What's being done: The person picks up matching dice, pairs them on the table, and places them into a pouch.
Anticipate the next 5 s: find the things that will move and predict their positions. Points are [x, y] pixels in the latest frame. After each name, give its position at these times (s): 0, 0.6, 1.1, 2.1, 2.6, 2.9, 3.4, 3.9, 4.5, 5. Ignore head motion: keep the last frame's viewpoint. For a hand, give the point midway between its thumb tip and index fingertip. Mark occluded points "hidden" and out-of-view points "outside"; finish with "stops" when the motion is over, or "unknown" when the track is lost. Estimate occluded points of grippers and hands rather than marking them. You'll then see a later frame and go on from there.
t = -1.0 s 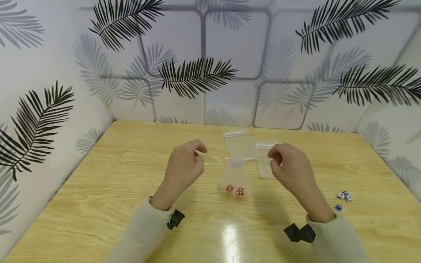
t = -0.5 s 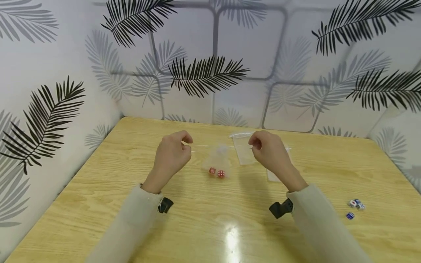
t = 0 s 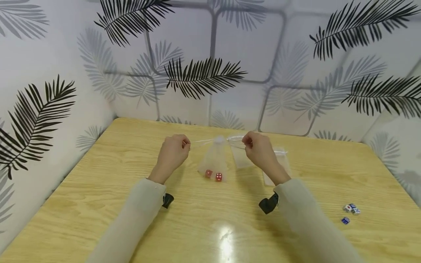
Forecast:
sheer white drawstring pouch: [239, 153] [239, 153] [239, 153] [239, 153] [239, 153] [239, 153] [249, 156] stops
left hand: [192, 143] [194, 146] [194, 146] [238, 154] [248, 164] [247, 172] [241, 178] [236, 180] stops
right hand: [244, 143] [236, 146] [238, 150] [274, 163] [292, 172] [303, 180] [319, 191] [329, 199] [336, 212] [332, 215]

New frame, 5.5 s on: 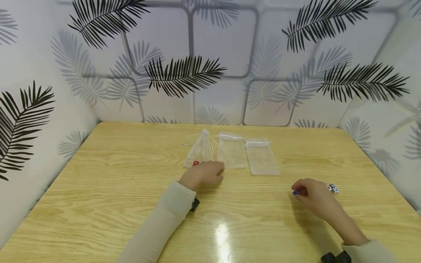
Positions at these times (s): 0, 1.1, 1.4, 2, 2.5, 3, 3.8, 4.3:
blue die: [295, 193] [256, 201] stops
right hand: [287, 189] [252, 198] [252, 198] [268, 189] [289, 184] [310, 176] [322, 179] [318, 182]

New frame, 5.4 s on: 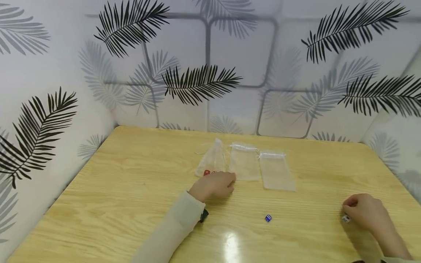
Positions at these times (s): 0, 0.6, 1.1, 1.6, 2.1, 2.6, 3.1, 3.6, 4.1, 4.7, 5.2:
sheer white drawstring pouch: [244, 162] [244, 162] [244, 162] [244, 162] [244, 162] [244, 162] [242, 162] [245, 168] [245, 169] [251, 172] [254, 168]
left hand: [231, 184] [229, 183] [230, 184] [230, 184] [231, 183] [233, 168] [238, 162] [235, 170] [233, 170] [238, 164] [239, 160]
right hand: [334, 203] [318, 188] [281, 195] [268, 208] [265, 213] [266, 212] [268, 193] [265, 172] [260, 155] [268, 153] [265, 158]

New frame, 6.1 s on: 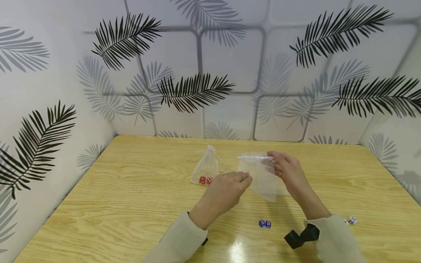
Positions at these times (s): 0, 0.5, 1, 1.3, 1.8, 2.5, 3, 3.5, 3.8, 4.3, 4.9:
sheer white drawstring pouch: [259, 176] [262, 185] [257, 184] [254, 182] [248, 175] [245, 174] [248, 173] [246, 173] [245, 173] [244, 172] [243, 169]
left hand: [246, 177] [240, 170] [233, 157] [237, 160] [234, 159] [235, 164] [241, 165] [239, 169] [236, 169] [236, 167] [233, 170]
right hand: [267, 150] [262, 154] [256, 156] [255, 156] [252, 159] [251, 163] [250, 164] [246, 166] [246, 167] stops

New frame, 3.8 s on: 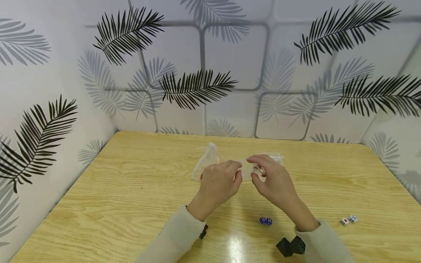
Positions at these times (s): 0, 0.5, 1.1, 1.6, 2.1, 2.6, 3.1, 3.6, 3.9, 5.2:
blue die: [268, 221] [268, 221] [268, 221] [268, 221] [268, 221] [268, 221] [268, 223] [268, 223] [266, 218] [251, 174]
left hand: [238, 166] [238, 165] [235, 167] [237, 170] [237, 171] [236, 174] stops
right hand: [248, 164] [248, 164] [250, 166] [259, 182] [260, 195] [262, 211] [263, 217] [262, 217] [261, 212] [248, 171]

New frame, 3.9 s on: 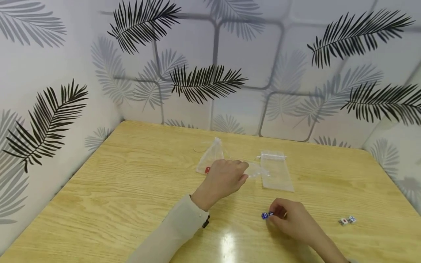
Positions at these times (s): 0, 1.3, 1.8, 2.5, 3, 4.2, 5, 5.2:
blue die: [270, 214] [258, 171] hidden hidden hidden hidden hidden hidden
right hand: [265, 208] [255, 168] [259, 167] [264, 170] [269, 182] [261, 207] [261, 211] [261, 212]

